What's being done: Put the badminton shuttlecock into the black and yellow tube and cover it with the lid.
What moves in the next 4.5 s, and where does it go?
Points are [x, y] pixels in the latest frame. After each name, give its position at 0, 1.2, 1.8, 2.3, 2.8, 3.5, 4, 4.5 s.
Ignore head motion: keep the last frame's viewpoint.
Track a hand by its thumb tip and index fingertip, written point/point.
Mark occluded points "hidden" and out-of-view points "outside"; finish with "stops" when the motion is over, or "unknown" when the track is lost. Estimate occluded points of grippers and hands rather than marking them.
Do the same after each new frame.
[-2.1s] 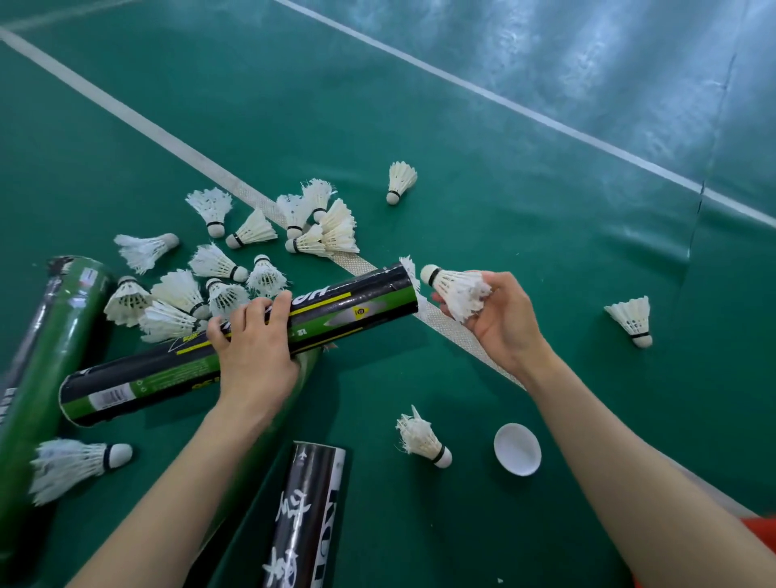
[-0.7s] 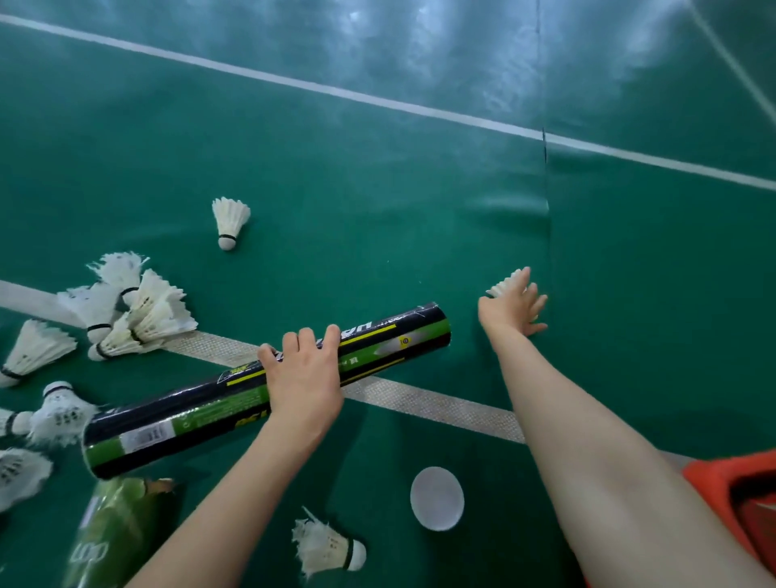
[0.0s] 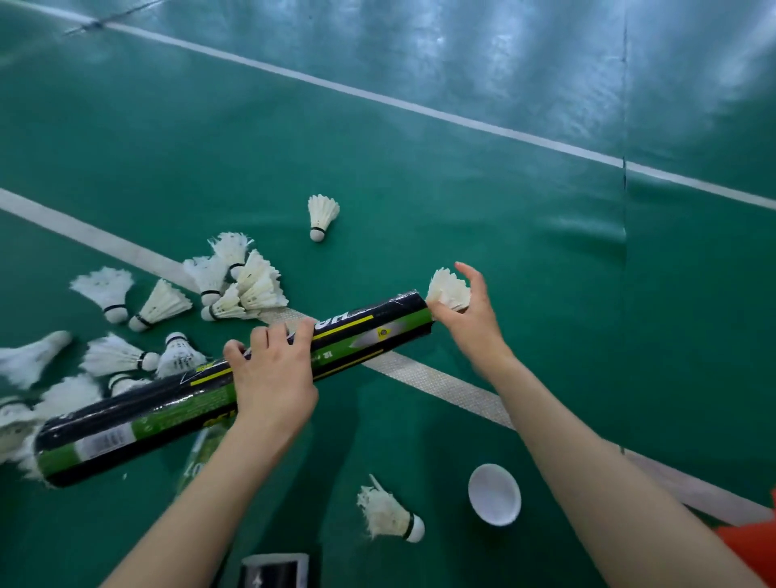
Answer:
black, yellow and green tube: [236, 387] [38, 556] [48, 566] [92, 531] [55, 560] outside outside [119, 519]
white shuttlecock: [263, 295] [259, 294] [305, 326] [282, 307] hidden hidden hidden hidden
white shuttlecock: [226, 307] [226, 307] [226, 307] [226, 307] [226, 307] [210, 320] [289, 301] [294, 289]
left hand: [298, 368]/[308, 311] [157, 454]/[91, 402] [163, 472]/[97, 420] [187, 479]/[132, 408] [173, 468]/[103, 412] [120, 494]/[25, 457] [165, 491]/[89, 439] [211, 460]/[155, 396]
right hand: [428, 302]/[453, 265] [254, 301]/[254, 303] [287, 313]/[292, 300] [254, 299]/[246, 301] [256, 294]/[229, 309] [188, 335]/[187, 324] [269, 285]/[276, 272] [262, 266]/[247, 283]

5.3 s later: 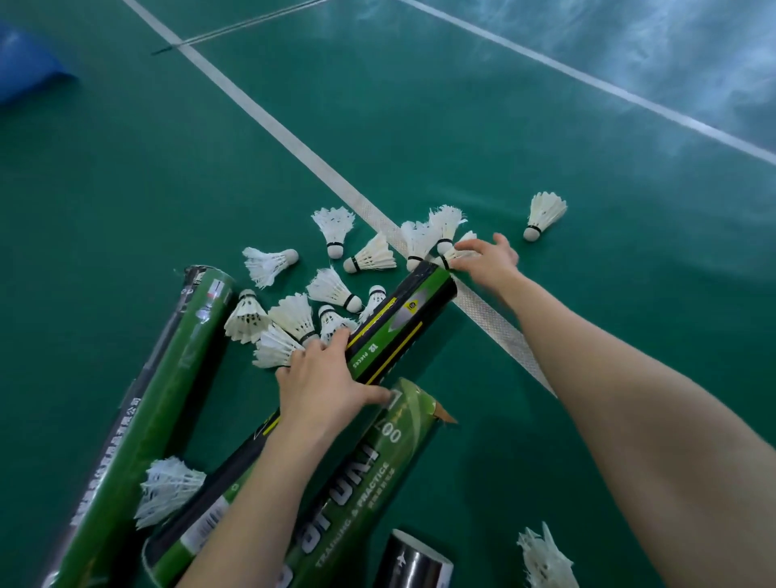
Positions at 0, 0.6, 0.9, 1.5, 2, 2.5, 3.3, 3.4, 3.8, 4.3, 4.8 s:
black, yellow and green tube: [303, 422] [297, 446] [322, 452] [337, 452] [344, 438] [390, 363] [402, 341] [402, 342] [393, 347] [365, 380] [359, 437]
white shuttlecock: [458, 252] [515, 311] [567, 319] [604, 340] hidden hidden hidden hidden hidden hidden hidden
white shuttlecock: [543, 215] [543, 215] [543, 215] [543, 215] [543, 215] [543, 215] [542, 204] [535, 220] [542, 260] [570, 297] [570, 318]
left hand: [396, 390]/[348, 326] [400, 424]/[361, 346] [418, 438]/[389, 352] [435, 455]/[397, 348] [447, 441]/[414, 342] [469, 346]/[419, 291] [467, 324]/[432, 285] [467, 323]/[431, 285] [463, 327]/[429, 285] [444, 376]/[414, 309] [432, 441]/[400, 357]
right hand: [453, 262]/[452, 248] [534, 291]/[539, 277] [584, 288]/[581, 275] [661, 279]/[558, 263] [600, 279]/[538, 269] [543, 256]/[529, 258] [529, 215]/[554, 186] [533, 212]/[554, 187] [555, 241]/[562, 242] [594, 265]/[591, 265] [599, 293]/[598, 295]

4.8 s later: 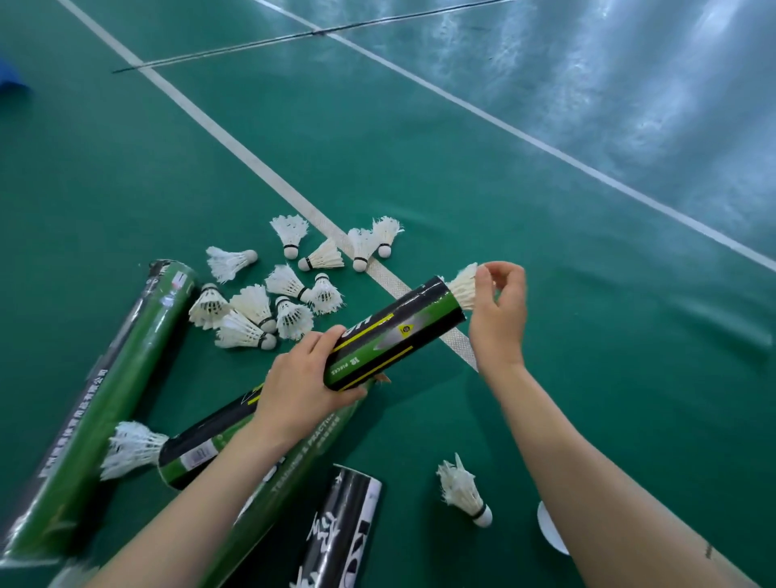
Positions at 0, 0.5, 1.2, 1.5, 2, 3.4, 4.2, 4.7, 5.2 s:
black, yellow and green tube: [312, 383] [295, 391] [234, 411] [221, 411] [214, 419] [235, 428] [195, 434] [248, 419] [270, 414]
white shuttlecock: [464, 287] [439, 282] hidden hidden hidden hidden hidden hidden hidden
white shuttlecock: [323, 257] [323, 257] [323, 257] [324, 256] [340, 268] hidden hidden hidden hidden
white shuttlecock: [324, 293] [324, 293] [324, 293] [324, 293] [324, 293] [324, 293] [348, 286] [415, 262] [404, 266]
left hand: [369, 383]/[345, 322] [361, 384]/[333, 324] [303, 365]/[255, 339] [288, 365]/[238, 336] [290, 373]/[241, 337] [328, 385]/[283, 333] [277, 382]/[225, 345] [334, 386]/[294, 332] [351, 382]/[310, 329]
right hand: [481, 269]/[480, 270] [458, 276]/[427, 263] [348, 265]/[348, 255] [316, 268]/[323, 256] [339, 257]/[339, 256] [382, 248]/[351, 268] [353, 271]/[356, 274] [419, 257]/[419, 231] [420, 231]/[383, 242]

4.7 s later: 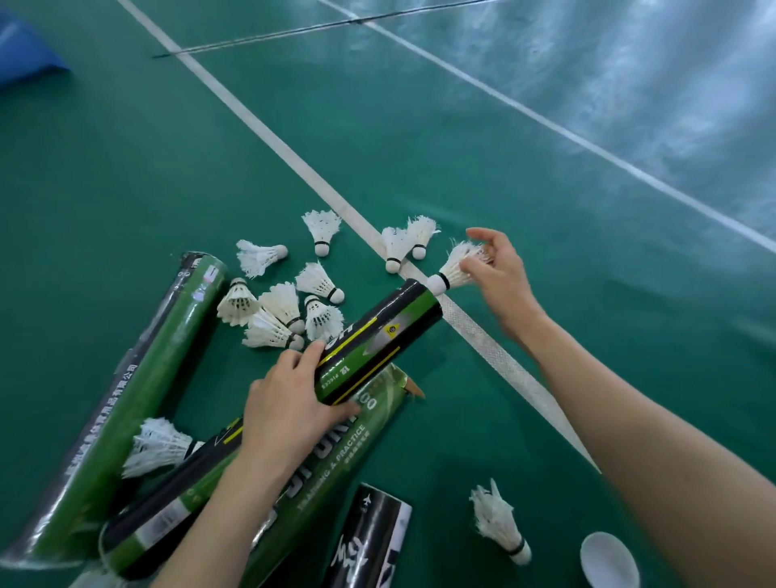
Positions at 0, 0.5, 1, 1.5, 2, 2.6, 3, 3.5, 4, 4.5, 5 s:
black, yellow and green tube: [274, 427] [298, 424] [279, 418] [259, 393] [259, 412] [290, 419] [288, 422] [291, 431] [301, 434] [305, 441] [289, 456]
white shuttlecock: [458, 267] [450, 272] [414, 272] hidden hidden hidden hidden hidden hidden hidden hidden
white shuttlecock: [395, 247] [395, 247] [395, 247] [395, 246] [398, 269] [485, 275] [480, 293] [487, 330] [474, 328] hidden hidden
left hand: [366, 397]/[325, 336] [385, 395]/[342, 334] [372, 386]/[327, 329] [337, 353]/[293, 319] [340, 373]/[294, 327] [377, 398]/[336, 332] [378, 408]/[340, 335] [373, 432]/[347, 351] [383, 433]/[358, 356] [391, 442]/[366, 361] [384, 465]/[376, 381]
right hand: [463, 262]/[465, 233] [473, 235]/[427, 244] [427, 244]/[392, 265] [397, 245]/[401, 212] [407, 275]/[405, 252] [500, 267]/[494, 262] [500, 282]/[489, 282] [509, 296]/[486, 299] [488, 316]/[461, 307] [496, 314]/[453, 318] [485, 496]/[491, 470]

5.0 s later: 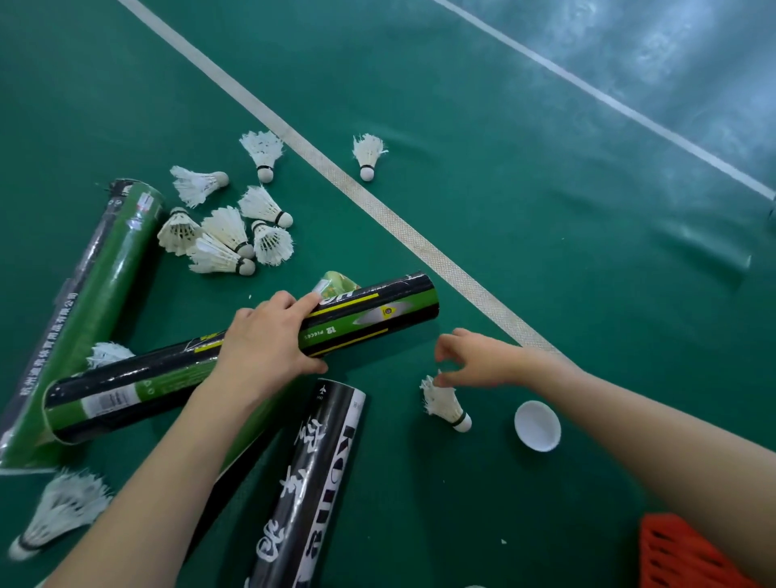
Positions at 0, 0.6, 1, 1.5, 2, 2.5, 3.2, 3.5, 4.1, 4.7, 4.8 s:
black, yellow and green tube: [242, 356] [244, 366] [237, 366] [262, 348] [257, 331] [240, 343] [249, 381] [275, 395] [270, 379] [279, 343] [279, 341]
frayed white shuttlecock: [445, 404] [433, 432] [441, 343] [434, 245] [429, 230] [435, 242] [401, 343] stops
white round lid: [537, 426] [537, 426] [537, 426] [537, 426] [537, 426] [537, 426] [537, 426] [535, 432] [488, 283] [466, 227] [465, 226]
left hand: [334, 358]/[322, 287] [340, 368]/[324, 293] [334, 359]/[311, 289] [344, 346]/[315, 274] [332, 337]/[302, 267] [335, 332]/[304, 260] [354, 370]/[334, 302] [381, 395]/[368, 319] [373, 366]/[346, 291] [363, 345]/[346, 269] [358, 344]/[345, 271]
right hand: [431, 381]/[438, 362] [439, 430]/[410, 405] [449, 346]/[452, 341] [439, 243]/[437, 244] [451, 185]/[425, 186] [425, 225]/[428, 215] [456, 358]/[470, 341] [500, 442]/[514, 364] [491, 260]/[475, 251] [457, 184]/[416, 183] [448, 186]/[414, 174]

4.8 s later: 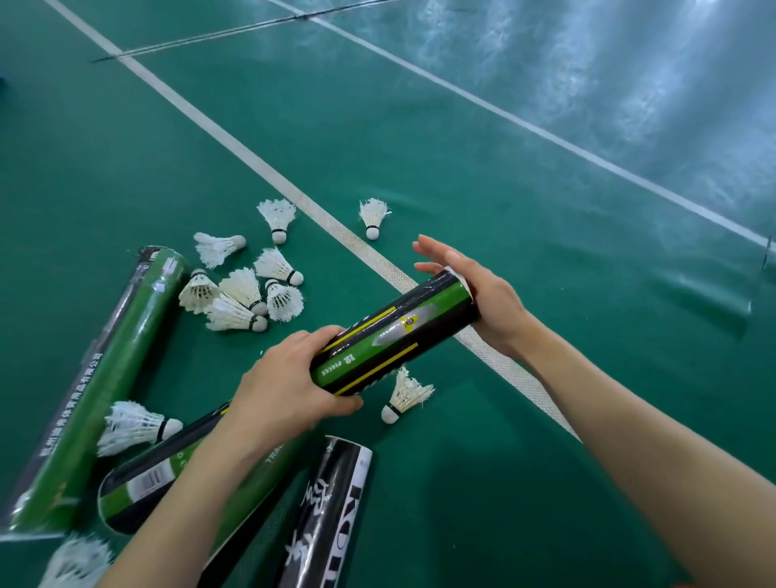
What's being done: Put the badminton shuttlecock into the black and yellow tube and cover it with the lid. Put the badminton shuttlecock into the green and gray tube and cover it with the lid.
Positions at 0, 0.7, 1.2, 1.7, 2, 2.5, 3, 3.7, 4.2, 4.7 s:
black, yellow and green tube: [289, 400] [289, 376] [268, 374] [271, 379] [289, 407] [300, 426] [419, 534] [461, 518] stops
frayed white shuttlecock: [406, 395] [406, 395] [406, 395] [406, 395] [406, 395] [406, 395] [406, 395] [407, 385] [450, 333] [411, 315]
white round lid: [462, 286] [448, 269] hidden hidden hidden hidden hidden hidden hidden hidden
black tube with white lettering: [326, 516] [326, 516] [326, 516] [326, 516] [326, 516] [326, 516] [326, 516] [316, 572] [360, 507] [356, 500]
left hand: [363, 402]/[351, 330] [350, 383]/[338, 314] [340, 378]/[330, 311] [345, 377]/[328, 313] [379, 378]/[350, 329] [405, 377]/[358, 339] [356, 415]/[338, 381] [398, 442]/[350, 381] [438, 363]/[391, 324] [343, 407]/[298, 385]
right hand: [444, 253]/[413, 242] [443, 230]/[400, 240] [423, 245]/[386, 245] [419, 263]/[390, 275] [438, 250]/[408, 263] [411, 264]/[410, 275] [424, 349]/[429, 358] [404, 384]/[414, 352] [443, 325]/[445, 310] [410, 309]/[406, 295]

